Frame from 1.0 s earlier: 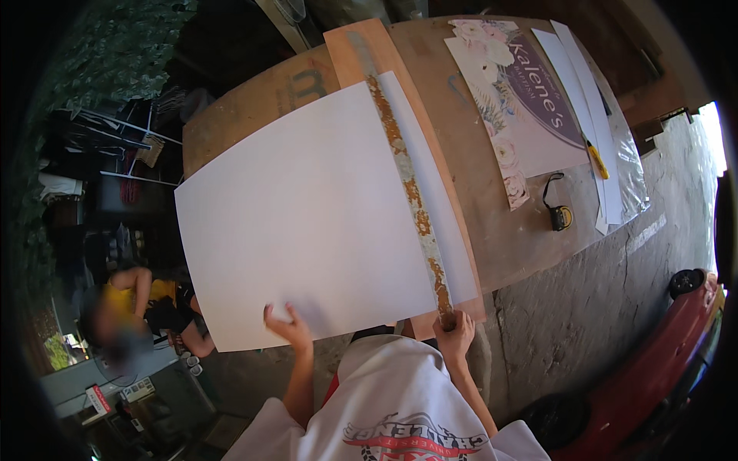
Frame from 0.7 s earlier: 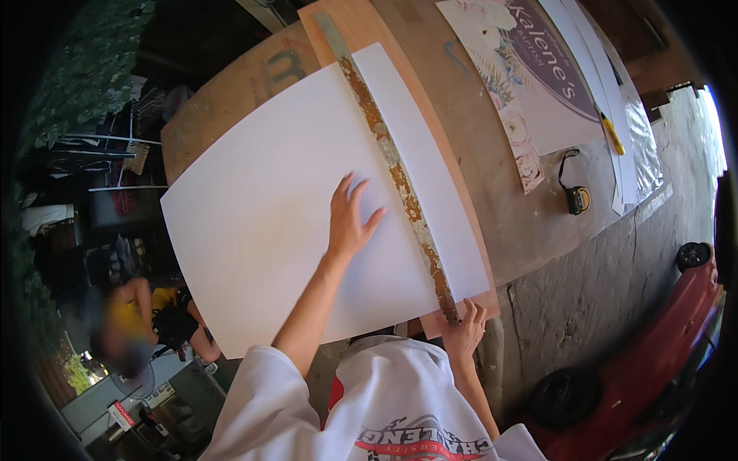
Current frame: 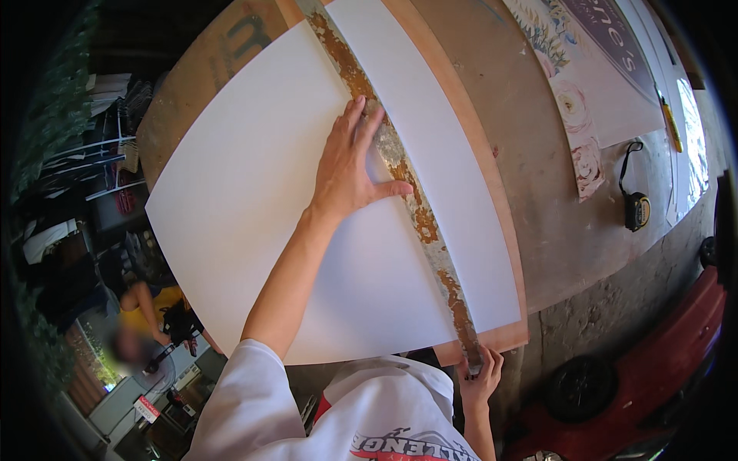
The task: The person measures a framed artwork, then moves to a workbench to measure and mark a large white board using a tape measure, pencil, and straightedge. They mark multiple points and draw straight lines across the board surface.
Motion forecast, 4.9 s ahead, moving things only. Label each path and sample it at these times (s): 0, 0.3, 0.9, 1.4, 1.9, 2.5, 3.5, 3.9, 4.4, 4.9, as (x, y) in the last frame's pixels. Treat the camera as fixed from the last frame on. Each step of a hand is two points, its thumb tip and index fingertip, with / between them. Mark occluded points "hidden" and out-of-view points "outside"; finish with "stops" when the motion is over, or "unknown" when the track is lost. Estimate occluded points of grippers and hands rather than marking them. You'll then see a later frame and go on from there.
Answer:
rusty metal straightedge: (400, 171) (400, 170) (404, 178) (410, 190) (409, 190) (406, 185) (404, 178) (407, 173) (408, 165) (406, 166)
pencil: hidden hidden hidden hidden hidden hidden hidden (468, 177) (346, 9) (449, 217)
left hand: (412, 191)/(383, 112) (411, 193)/(368, 104) (409, 187)/(368, 102) (407, 181)/(369, 100) (405, 182)/(365, 100) (407, 185)/(365, 100) (411, 187)/(366, 101) (415, 189)/(371, 104) (419, 193)/(375, 108) (415, 190)/(371, 103)
right hand: (465, 360)/(483, 346) (466, 361)/(484, 348) (464, 360)/(482, 346) (460, 358)/(479, 338) (463, 358)/(481, 339) (466, 358)/(482, 338) (478, 357)/(489, 341) (476, 193)/(476, 178) (328, 11)/(331, 2) (449, 239)/(445, 212)

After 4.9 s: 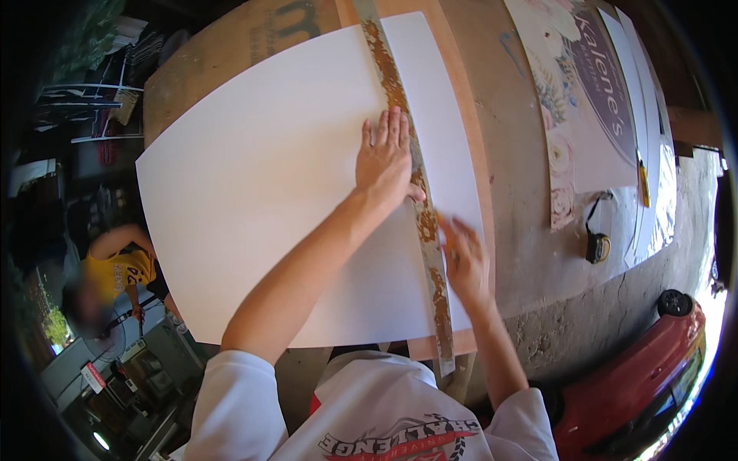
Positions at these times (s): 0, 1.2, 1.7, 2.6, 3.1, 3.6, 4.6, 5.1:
large white board: (306, 184) (310, 181) (297, 186) (290, 186) (330, 147) (353, 148) (336, 157) (330, 162)
rusty metal straightedge: (416, 175) (489, 149) (526, 118) (524, 121) (524, 121) (524, 121) (507, 164) (411, 154)
left hand: (418, 197)/(399, 116) (328, 320)/(336, 318) (293, 329)/(298, 319) (162, 381)/(141, 362) (164, 253)/(158, 228) (203, 179)/(206, 176) (202, 205)/(195, 196) (196, 204)/(185, 197)
right hand: (440, 244)/(443, 220) (523, 304)/(536, 297) (562, 243)/(558, 247) (454, 112)/(466, 130) (568, 233)/(553, 246) (488, 336)/(486, 341) (495, 346)/(505, 351) (430, 339)/(444, 338)

